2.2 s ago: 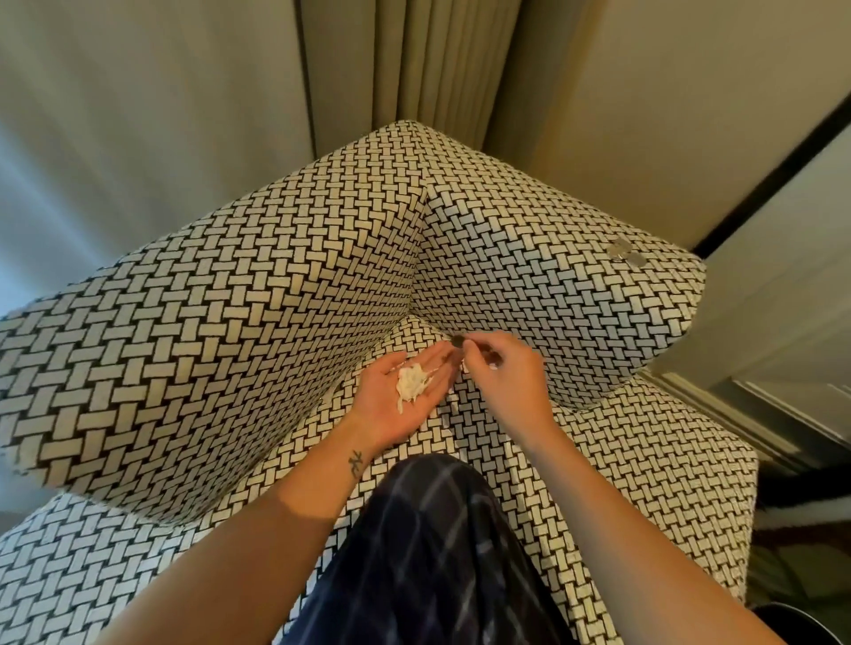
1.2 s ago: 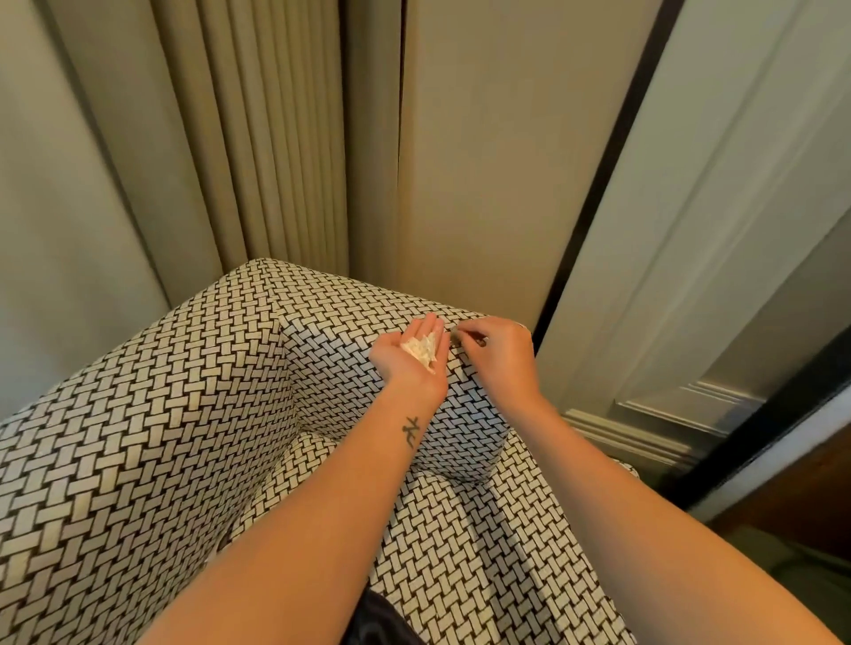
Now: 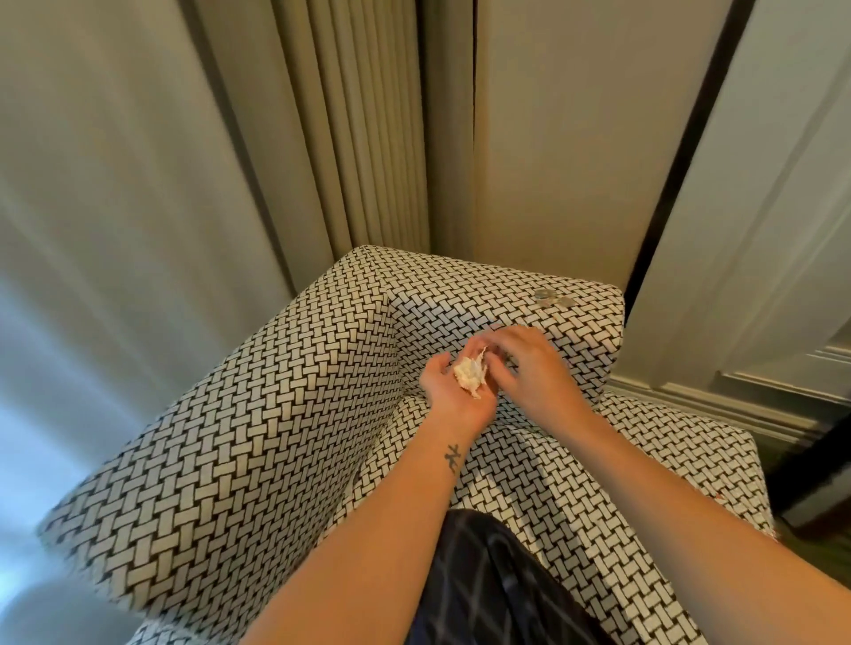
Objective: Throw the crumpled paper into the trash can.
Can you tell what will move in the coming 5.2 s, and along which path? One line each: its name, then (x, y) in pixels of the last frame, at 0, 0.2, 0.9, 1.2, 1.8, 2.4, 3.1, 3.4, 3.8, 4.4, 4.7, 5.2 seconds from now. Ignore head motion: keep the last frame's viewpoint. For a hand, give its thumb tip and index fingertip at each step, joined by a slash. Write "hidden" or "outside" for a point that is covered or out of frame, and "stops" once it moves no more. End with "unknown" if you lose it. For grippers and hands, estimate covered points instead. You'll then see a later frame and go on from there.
crumpled white paper wad: (469, 372) (432, 411) (390, 494) (365, 502) (370, 515) (369, 514) stops
left hand: (453, 352)/(482, 339) (418, 388)/(448, 376) (382, 476)/(402, 464) (352, 487)/(371, 478) (348, 493)/(391, 490) (352, 489)/(391, 490) (354, 488)/(391, 488) (353, 485)/(391, 486) (355, 488)/(394, 491) (352, 487)/(392, 489) stops
right hand: (488, 358)/(479, 338) (444, 396)/(433, 378) (375, 452)/(367, 444) (370, 456)/(375, 447) (366, 451)/(375, 440) (359, 449)/(381, 444) (358, 463)/(376, 451) (350, 467)/(366, 437) (356, 464)/(374, 463) (360, 456)/(368, 465) (363, 453)/(373, 463) (358, 472)/(347, 459)

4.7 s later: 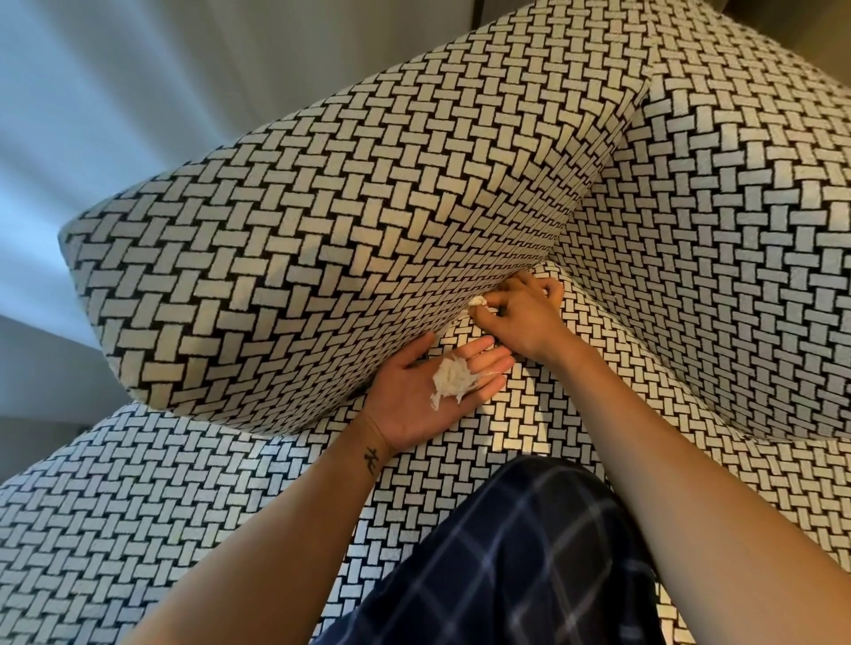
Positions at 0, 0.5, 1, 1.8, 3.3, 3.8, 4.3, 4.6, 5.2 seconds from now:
crumpled white paper wad: (453, 379) (454, 375) (453, 374) (454, 374) (486, 358) (476, 359) (466, 359) (457, 345) (467, 352)
white printed paper slip: hidden hidden hidden (485, 325) (488, 348) (482, 376) (488, 378) stops
right hand: (472, 307)/(478, 324) (461, 331)/(454, 308) (452, 342)/(445, 322) (498, 312)/(489, 299) (504, 345)/(492, 318) (496, 341)/(484, 318) (468, 313)/(483, 298) (455, 316)/(479, 301) (462, 307)/(470, 315)

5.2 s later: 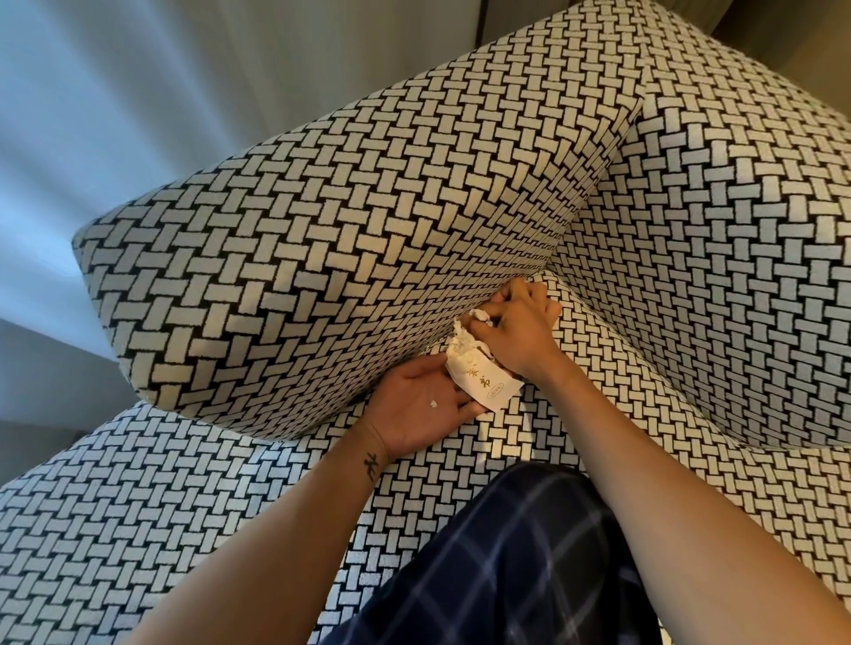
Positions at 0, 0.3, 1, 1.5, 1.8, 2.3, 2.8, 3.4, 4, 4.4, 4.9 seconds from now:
crumpled white paper wad: (467, 359) (454, 359) (469, 374) (463, 368) (465, 374) (465, 370) (459, 374) (457, 377) (451, 375) (447, 377) (456, 377)
twisted white tissue strip: (479, 315) (469, 318) (479, 324) (467, 321) (472, 327) (508, 322) (466, 351) (450, 364) (441, 371) (433, 376) (433, 377)
left hand: (457, 362)/(484, 358) (445, 345)/(489, 352) (466, 381)/(498, 376) (458, 368)/(489, 360) (462, 367)/(495, 357) (453, 359)/(486, 359) (455, 349)/(485, 354) (456, 352)/(490, 371) (451, 353)/(489, 356) (453, 358)/(482, 355) (451, 360)/(484, 363)
right hand: (461, 315)/(470, 323) (450, 319)/(478, 318) (463, 325)/(467, 327) (450, 324)/(462, 320) (456, 324)/(458, 331) (492, 317)/(484, 324) (462, 372)/(461, 347) (465, 366)/(454, 359) (463, 367)/(452, 344) (465, 371)/(450, 334) (504, 321)/(479, 310)

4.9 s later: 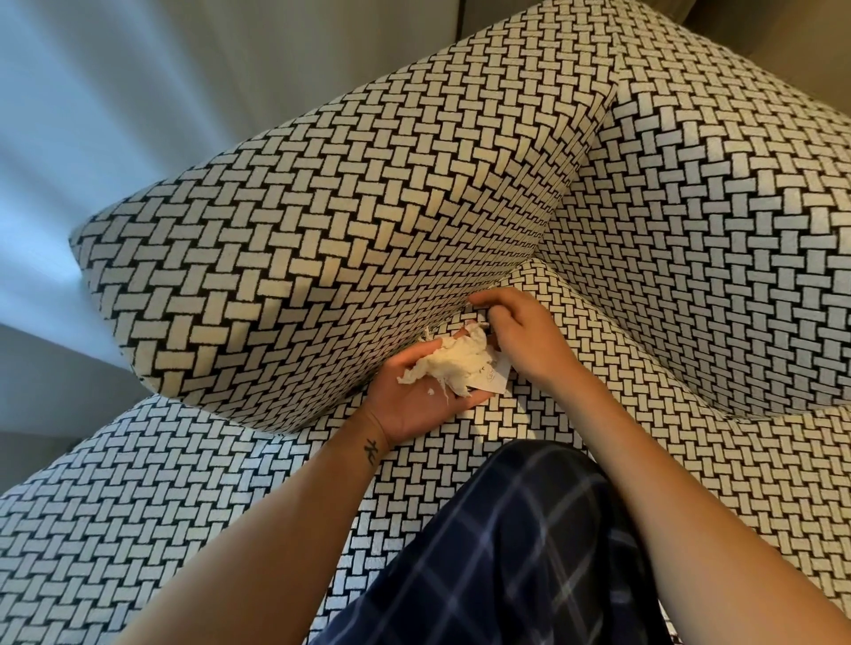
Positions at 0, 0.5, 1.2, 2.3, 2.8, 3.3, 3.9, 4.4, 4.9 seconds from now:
crumpled white paper wad: (451, 364) (453, 368) (442, 386) (427, 397) (440, 395) stops
white printed paper slip: (491, 375) (496, 375) (484, 397) (470, 408) (477, 411) stops
twisted white tissue strip: (428, 366) (427, 370) (413, 388) (395, 396) (404, 390) stops
left hand: (445, 347)/(478, 350) (458, 354)/(483, 357) (432, 370)/(473, 380) (417, 376)/(457, 387) (425, 363)/(471, 384) (435, 365)/(474, 383) (430, 363)/(476, 378) (424, 360)/(467, 370) (418, 356)/(466, 370)
right hand: (495, 307)/(470, 298) (456, 305)/(483, 327) (456, 316)/(459, 326) (433, 330)/(455, 347) (412, 349)/(437, 339) (402, 347)/(437, 352) (406, 344)/(426, 336) (409, 339)/(424, 355) (426, 345)/(419, 343)

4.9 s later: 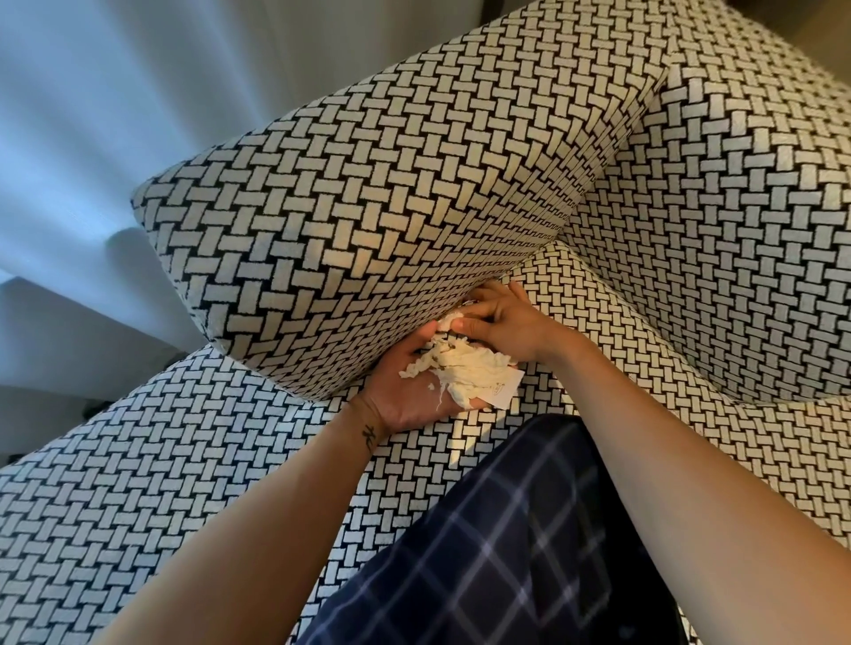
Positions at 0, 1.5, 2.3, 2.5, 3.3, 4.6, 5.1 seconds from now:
crumpled white paper wad: (465, 370) (454, 375) (459, 379) (460, 378) (457, 378) (455, 380) (459, 353)
white printed paper slip: (504, 387) (493, 394) (494, 383) (494, 381) (494, 380) (495, 387) (592, 380)
twisted white tissue strip: (427, 362) (431, 377) (431, 379) (430, 379) (428, 377) (427, 380) (442, 366)
left hand: (445, 331)/(490, 347) (465, 359)/(497, 363) (476, 371)/(507, 359) (470, 366)/(502, 358) (455, 359)/(494, 356) (469, 369)/(497, 368) (465, 339)/(495, 335)
right hand: (453, 321)/(444, 319) (476, 354)/(453, 341) (508, 314)/(503, 315) (511, 330)/(505, 332) (498, 319)/(498, 315) (458, 336)/(454, 327) (496, 354)/(484, 342)

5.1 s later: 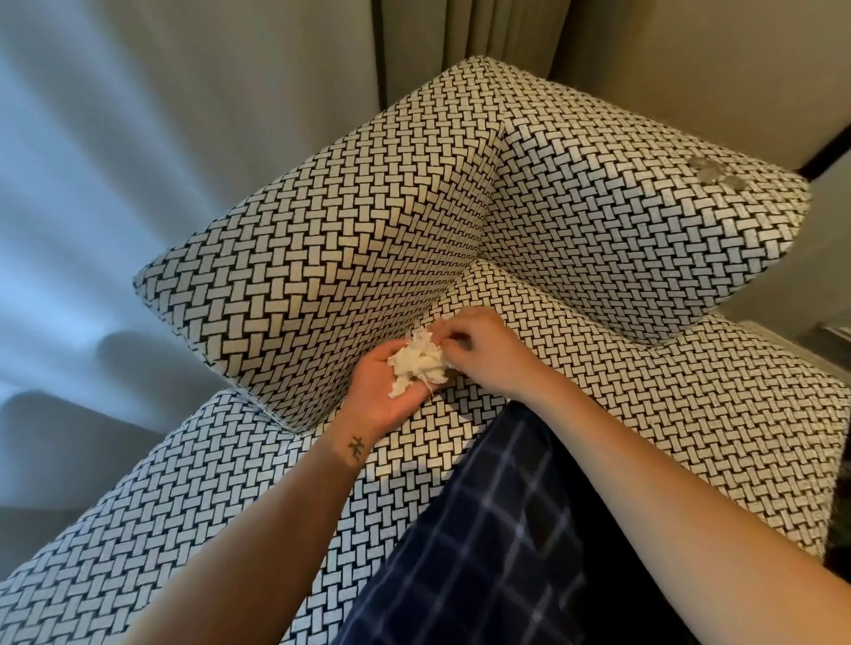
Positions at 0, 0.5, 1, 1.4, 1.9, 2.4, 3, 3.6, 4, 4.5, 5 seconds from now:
crumpled white paper wad: (418, 362) (558, 315) (807, 447) outside outside outside (845, 613) (845, 613) (845, 613) hidden hidden
white printed paper slip: (510, 341) (605, 283) outside outside hidden hidden hidden hidden hidden hidden hidden
left hand: (415, 343)/(440, 336) (573, 300)/(609, 292) outside outside outside outside outside (785, 414)/(806, 432) (550, 320)/(581, 333) (410, 354)/(436, 354) (388, 369)/(420, 364)
right hand: (439, 345)/(429, 340) (609, 330)/(599, 312) outside outside outside outside outside (795, 444)/(775, 413) (559, 343)/(538, 323) (466, 350)/(455, 329) (451, 346)/(449, 341)

